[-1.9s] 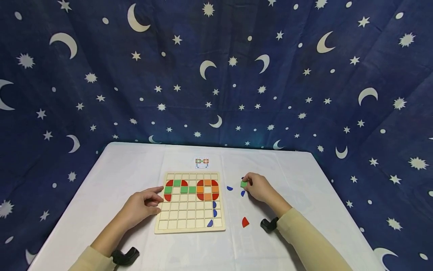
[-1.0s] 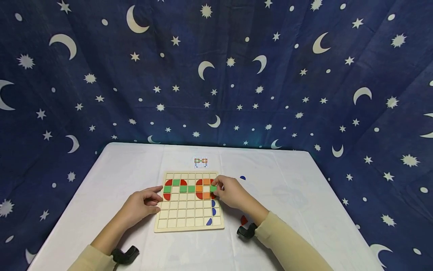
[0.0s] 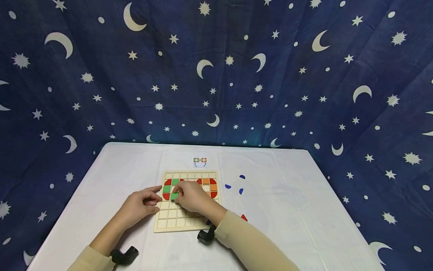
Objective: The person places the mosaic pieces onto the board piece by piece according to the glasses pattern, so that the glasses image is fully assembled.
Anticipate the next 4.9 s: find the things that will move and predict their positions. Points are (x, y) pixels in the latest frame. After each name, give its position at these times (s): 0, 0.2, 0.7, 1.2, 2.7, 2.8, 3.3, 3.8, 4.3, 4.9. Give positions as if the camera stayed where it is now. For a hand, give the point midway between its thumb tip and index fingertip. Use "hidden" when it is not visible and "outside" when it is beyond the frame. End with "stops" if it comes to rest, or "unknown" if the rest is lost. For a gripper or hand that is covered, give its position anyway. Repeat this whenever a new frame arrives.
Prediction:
red quarter-circle tile: (244, 218) (244, 218) (244, 218) hidden (242, 218) (240, 217) (236, 214) (233, 216) (232, 213) (207, 200)
right hand: (175, 198) (174, 199) (175, 197) (185, 197) (244, 221) (243, 221) (239, 216) (234, 219) (231, 218) (205, 204)

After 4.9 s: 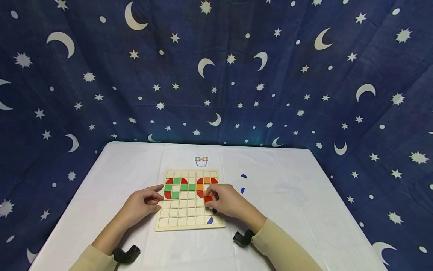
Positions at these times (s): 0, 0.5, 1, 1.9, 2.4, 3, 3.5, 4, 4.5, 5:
red quarter-circle tile: (208, 199) (189, 194) (184, 194) stops
right hand: (207, 204) (187, 198) (181, 198) (182, 197) (183, 196) (191, 193) (215, 192) (230, 188) (228, 189) (224, 190)

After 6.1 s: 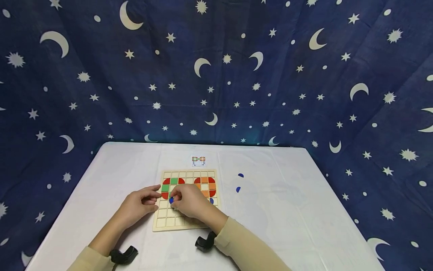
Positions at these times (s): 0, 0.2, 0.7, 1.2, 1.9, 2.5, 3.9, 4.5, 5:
blue semicircle tile: (238, 189) (238, 189) (238, 189) (238, 189) (238, 189) hidden (215, 194) (179, 209) (163, 212)
right hand: (171, 204) (165, 206) (165, 206) (166, 205) (191, 198) (228, 194) (215, 197) (179, 213) (163, 216)

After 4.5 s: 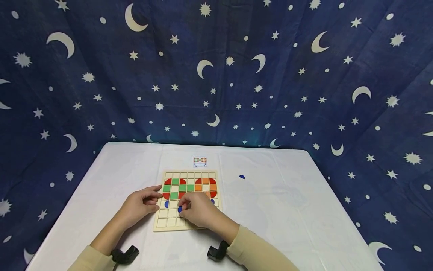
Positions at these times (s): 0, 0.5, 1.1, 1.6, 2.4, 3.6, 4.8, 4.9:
blue semicircle tile: (180, 209) (165, 213) stops
blue semicircle tile: (242, 176) (242, 176) (242, 176) (242, 176) (241, 176) (231, 182) (174, 222) (171, 222)
right hand: (180, 213) (165, 216) (166, 216) (192, 201) (242, 181) (232, 185) (175, 226) (173, 226)

